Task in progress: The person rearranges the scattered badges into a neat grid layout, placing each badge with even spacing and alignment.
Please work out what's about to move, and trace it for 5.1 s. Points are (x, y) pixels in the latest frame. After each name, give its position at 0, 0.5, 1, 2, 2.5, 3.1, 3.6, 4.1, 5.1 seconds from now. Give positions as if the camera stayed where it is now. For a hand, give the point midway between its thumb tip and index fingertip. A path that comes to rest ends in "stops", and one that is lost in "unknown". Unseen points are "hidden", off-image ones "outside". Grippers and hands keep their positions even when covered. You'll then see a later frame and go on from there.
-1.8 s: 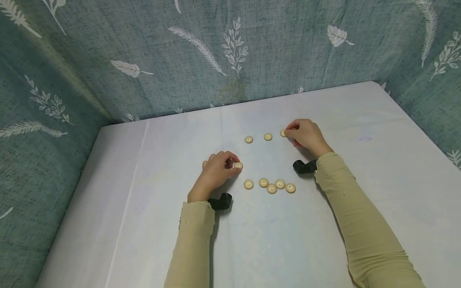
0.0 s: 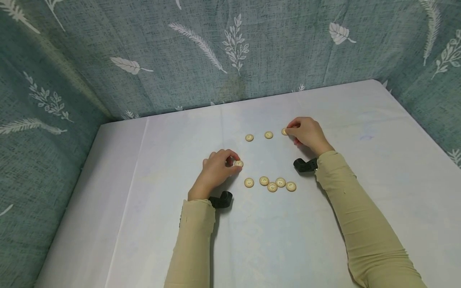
right hand: (281, 130) (281, 130) (281, 129) (282, 127) (280, 129) (279, 130) (280, 126) (267, 133) (261, 157)

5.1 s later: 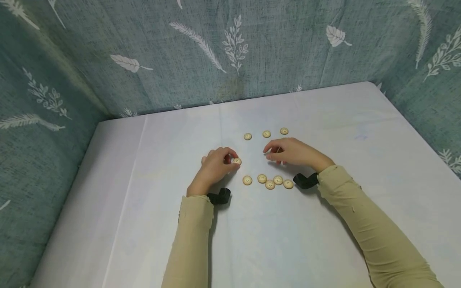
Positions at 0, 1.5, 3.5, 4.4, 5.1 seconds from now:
round cream badge: (261, 178) (260, 179) (260, 178) (266, 172) (271, 170)
right hand: (259, 156) (252, 178) (253, 179) (261, 172) (265, 170)

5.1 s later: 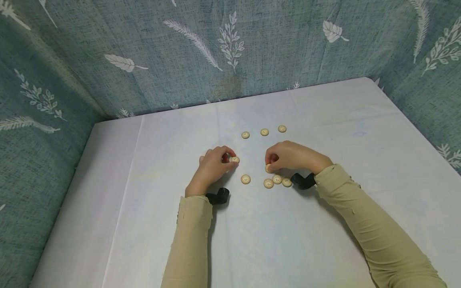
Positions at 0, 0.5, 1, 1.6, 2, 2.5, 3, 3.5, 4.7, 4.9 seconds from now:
round cream badge: (269, 168) (268, 166) (265, 162) (259, 156) (255, 153) (253, 151) (251, 150) stops
right hand: (263, 168) (262, 166) (259, 161) (254, 155) (251, 152) (248, 150) (246, 148) stops

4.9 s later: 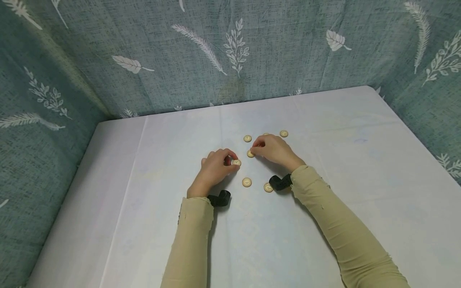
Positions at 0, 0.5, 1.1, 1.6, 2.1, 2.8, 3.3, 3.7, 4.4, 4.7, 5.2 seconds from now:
right hand: (246, 150) (247, 147) (244, 143) (260, 149) (267, 158) (267, 167) (269, 173) (273, 180) stops

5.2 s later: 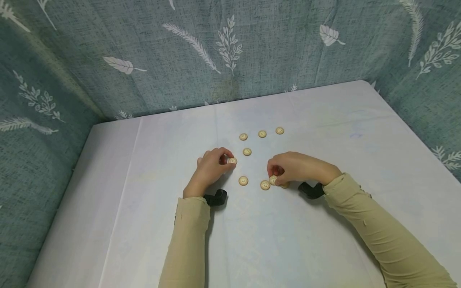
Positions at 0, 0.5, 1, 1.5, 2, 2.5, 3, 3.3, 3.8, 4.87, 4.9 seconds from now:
round cream badge: (274, 180) (273, 177) (271, 174) (271, 171) (271, 170) (273, 168) (272, 164) (272, 162) (271, 159) (270, 152) (270, 152)
right hand: (268, 181) (266, 178) (264, 175) (265, 172) (265, 170) (266, 168) (266, 164) (266, 162) (265, 158) (264, 150) (264, 150)

